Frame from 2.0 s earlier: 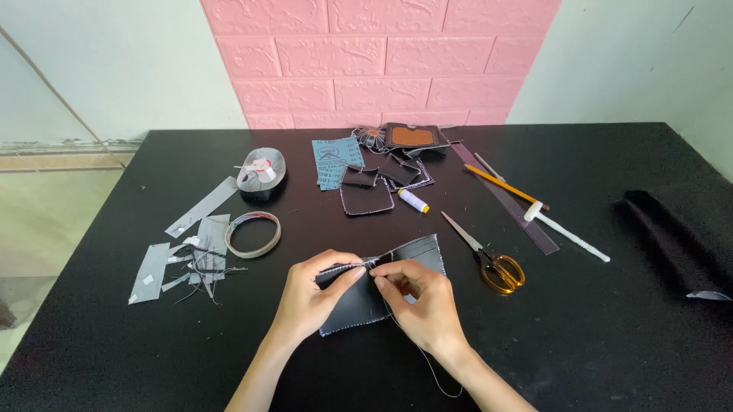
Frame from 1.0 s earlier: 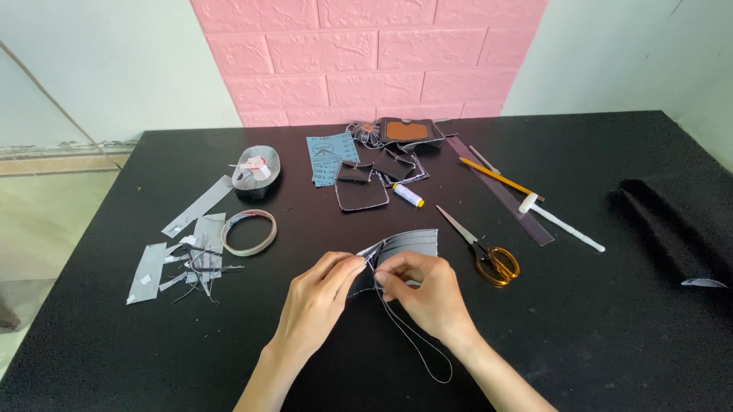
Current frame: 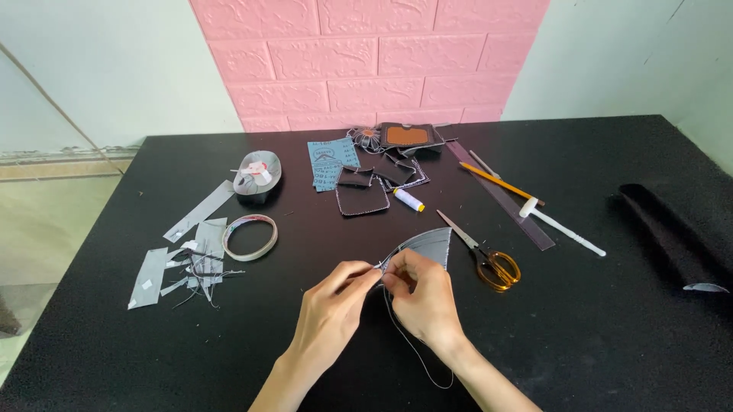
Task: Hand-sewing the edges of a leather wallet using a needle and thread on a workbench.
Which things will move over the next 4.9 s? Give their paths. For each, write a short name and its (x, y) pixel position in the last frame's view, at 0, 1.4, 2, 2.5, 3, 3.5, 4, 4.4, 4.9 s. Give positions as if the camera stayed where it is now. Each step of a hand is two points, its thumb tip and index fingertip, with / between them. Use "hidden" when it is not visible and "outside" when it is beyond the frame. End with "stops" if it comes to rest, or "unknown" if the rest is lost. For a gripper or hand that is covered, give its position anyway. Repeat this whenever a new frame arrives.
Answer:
black leather wallet: (399, 261) (366, 272) (362, 267) (359, 259) (359, 284) (387, 305) (382, 302) (377, 300) (373, 296)
needle with white thread: (383, 272) (352, 265) (346, 260) (345, 254) (352, 257) (393, 206) (467, 108) (606, 12) (648, 42)
left hand: (366, 280)/(378, 273) (347, 268)/(356, 258) (341, 267)/(348, 257) (337, 262)/(344, 251) (349, 269)/(349, 265) (364, 286)/(370, 280) (356, 283)/(365, 274) (352, 279)/(360, 269) (349, 271)/(353, 261)
right hand: (388, 277)/(385, 281) (399, 283)/(387, 292) (415, 256)/(403, 276) unknown

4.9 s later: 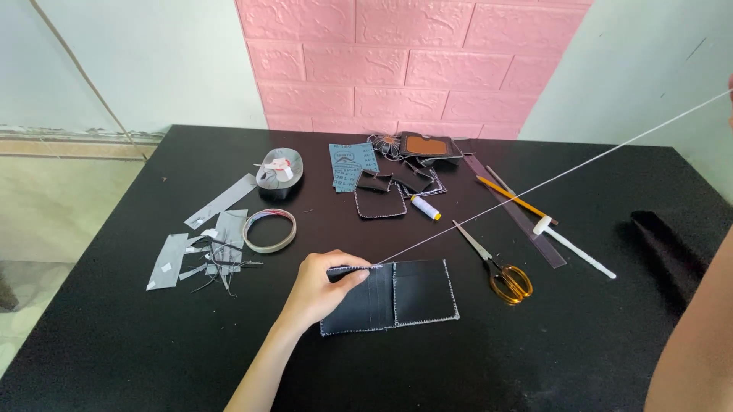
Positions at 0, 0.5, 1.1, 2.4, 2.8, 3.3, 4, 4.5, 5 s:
black leather wallet: (389, 298) (384, 296) (380, 297) (382, 275) (385, 272) (391, 289) (377, 299) stops
needle with white thread: (683, 74) (714, 102) (375, 270) (372, 360) (402, 342) (457, 212) (424, 302) (386, 270) (385, 270)

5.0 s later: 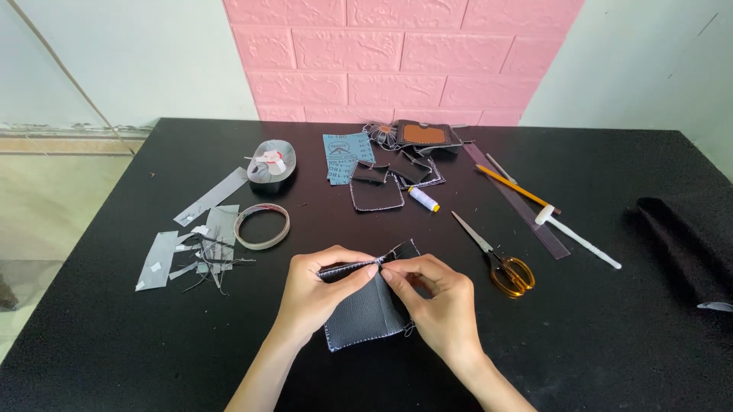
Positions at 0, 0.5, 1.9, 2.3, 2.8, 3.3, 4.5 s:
black leather wallet: (376, 300) (378, 301) (376, 291) (375, 281) (384, 275) (383, 266) (261, 234)
needle with white thread: (380, 265) (385, 267) (385, 287) (386, 326) (383, 358) (377, 397) (563, 301)
left hand: (375, 271)/(377, 261) (378, 273)/(380, 264) (368, 263)/(371, 256) (366, 262)/(368, 255) (375, 269)/(376, 261) (365, 260)/(368, 254) (253, 218)/(249, 208)
right hand: (388, 277)/(383, 266) (390, 275)/(387, 269) (394, 289)/(391, 297) (391, 317)/(385, 333) (381, 345)/(381, 368) (381, 399)/outside (604, 289)/(621, 291)

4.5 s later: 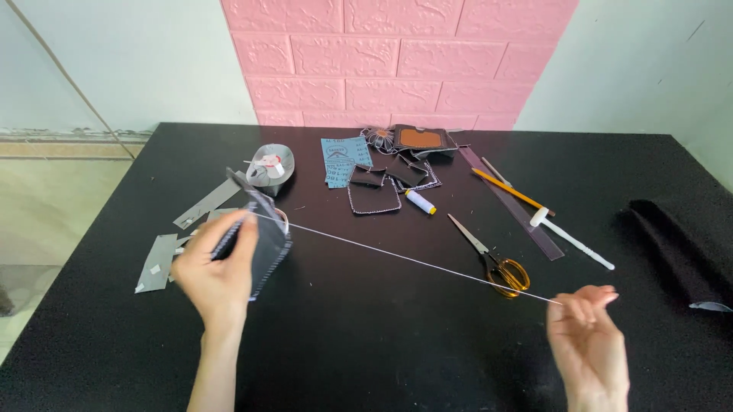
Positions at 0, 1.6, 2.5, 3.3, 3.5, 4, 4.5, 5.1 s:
black leather wallet: (259, 237) (380, 286) (366, 279) (379, 302) (380, 302) (381, 302) (392, 285) (398, 270)
needle with white thread: (557, 302) (490, 377) (644, 323) (378, 280) (377, 280) (377, 280) (385, 284) (386, 284)
left hand: (251, 221)/(248, 211) (357, 268)/(356, 263) (340, 261)/(341, 254) (368, 278)/(368, 272) (369, 279)/(369, 274) (370, 279)/(369, 275) (376, 288)/(383, 280) (374, 284)/(379, 278)
right hand: (596, 290)/(613, 291) (504, 370)/(520, 382) (712, 312)/(727, 299) (381, 289)/(377, 284) (381, 289)/(377, 281) (382, 289)/(378, 282) (388, 289)/(385, 288) (387, 296)/(385, 293)

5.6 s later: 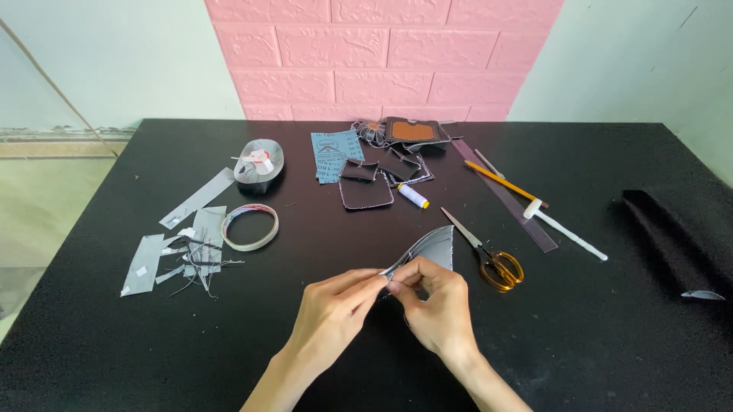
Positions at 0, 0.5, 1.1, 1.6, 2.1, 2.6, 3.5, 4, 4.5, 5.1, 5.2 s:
black leather wallet: (407, 265) (400, 254) (389, 255) (394, 253) (392, 251) (388, 256) (375, 245) (351, 243) (333, 238) (363, 254) (366, 258)
needle with white thread: (389, 279) (386, 277) (376, 266) (381, 269) (377, 267) (380, 262) (357, 247) (336, 239) (319, 232) (353, 245) (360, 251)
left hand: (378, 286)/(387, 280) (372, 277)/(377, 272) (362, 266)/(368, 264) (366, 273)/(377, 264) (363, 266)/(370, 260) (359, 268)/(374, 257) (341, 254)/(352, 239) (323, 246)/(331, 230) (308, 242)/(313, 224) (341, 251)/(348, 239) (348, 255)/(356, 243)
right hand: (390, 282)/(390, 284) (394, 281)/(392, 286) (380, 277)/(378, 278) (394, 276)/(386, 276) (380, 270)/(378, 273) (389, 270)/(387, 274) (362, 289)/(368, 304) (400, 362)/(408, 366) (419, 351)/(413, 327) (382, 306)/(383, 290) (369, 281)/(370, 270)

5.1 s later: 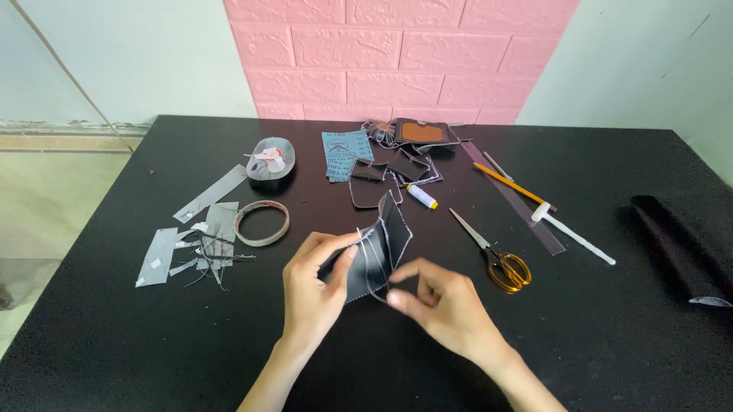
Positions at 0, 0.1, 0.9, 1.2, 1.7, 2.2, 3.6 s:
black leather wallet: (372, 252) (375, 255) (391, 268) (372, 248) (369, 240) (391, 254) (389, 256)
needle with white thread: (363, 243) (370, 249) (388, 245) (363, 231) (363, 235) (405, 199) (422, 201)
left hand: (351, 248)/(359, 236) (359, 252)/(366, 241) (377, 265)/(388, 253) (350, 250)/(361, 236) (345, 248)/(358, 234) (355, 261)/(376, 249) (353, 253)/(370, 248)
right hand: (390, 303)/(391, 288) (378, 278)/(379, 267) (393, 272)/(393, 274) (433, 304)/(442, 320) (452, 325)/(446, 339) (442, 206)/(408, 185) (436, 190)/(432, 194)

